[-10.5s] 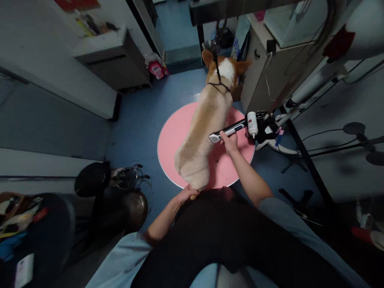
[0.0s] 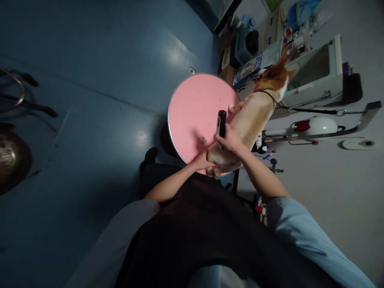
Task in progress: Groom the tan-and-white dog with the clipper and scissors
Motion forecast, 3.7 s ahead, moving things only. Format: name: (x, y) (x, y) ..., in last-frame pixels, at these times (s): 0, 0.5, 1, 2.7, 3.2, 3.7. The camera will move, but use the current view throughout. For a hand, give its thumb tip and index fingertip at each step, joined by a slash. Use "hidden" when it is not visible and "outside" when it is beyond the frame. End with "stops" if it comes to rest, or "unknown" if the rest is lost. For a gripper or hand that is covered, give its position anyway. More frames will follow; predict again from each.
black-and-white electric clipper: (221, 128) (217, 141) (223, 157) (241, 174) (239, 170) (236, 167)
left hand: (217, 166)/(215, 152) (214, 164)/(215, 154) (215, 134)/(212, 127) (233, 149)/(227, 131) unknown
right hand: (216, 135)/(220, 128) (211, 150)/(213, 143) (222, 163)/(221, 156) (235, 175)/(236, 168) unknown

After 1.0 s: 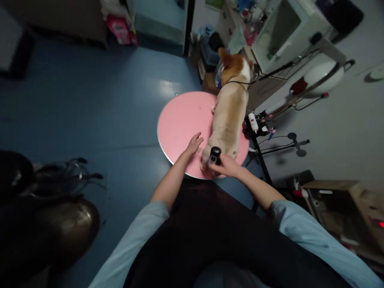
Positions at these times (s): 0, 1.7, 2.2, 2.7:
black-and-white electric clipper: (214, 158) (242, 166) (238, 163) (234, 161)
tan-and-white dog: (230, 112) (228, 120) stops
left hand: (205, 140)/(203, 134) (222, 146)/(215, 132) unknown
right hand: (214, 163)/(213, 157) (234, 169)/(233, 162) unknown

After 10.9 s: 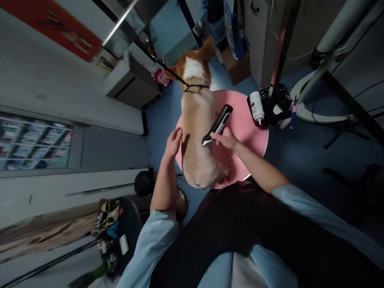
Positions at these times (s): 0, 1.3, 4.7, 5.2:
black-and-white electric clipper: (218, 125) (224, 152) (207, 119) (210, 126)
tan-and-white dog: (198, 122) (199, 118) hidden (211, 141)
left hand: (186, 130)/(185, 127) (196, 121)/(184, 118) unknown
right hand: (207, 142)/(213, 142) (222, 161)/(219, 156) (209, 124)/(205, 114) (211, 130)/(206, 123)

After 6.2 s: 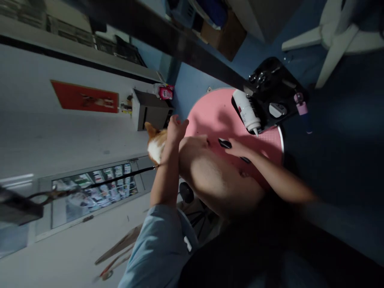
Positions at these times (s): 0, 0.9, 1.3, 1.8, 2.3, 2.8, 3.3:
black-and-white electric clipper: (233, 150) (209, 157) (194, 129) (194, 119) (198, 127) (206, 142) (194, 144)
tan-and-white dog: (207, 170) (215, 165) (213, 164) (214, 158) (215, 158) (214, 157) (215, 155)
left hand: (187, 121)/(182, 119) (232, 183)/(227, 173) (223, 178)/(228, 174) (229, 182)/(231, 179) (228, 183)/(230, 179) (229, 181)/(231, 175) (234, 175)/(224, 160)
right hand: (223, 151)/(222, 145) (208, 165)/(209, 153) (193, 138)/(198, 126) (191, 131)/(198, 118) (195, 139)/(200, 126) (203, 150)/(206, 138) (195, 155)/(199, 146)

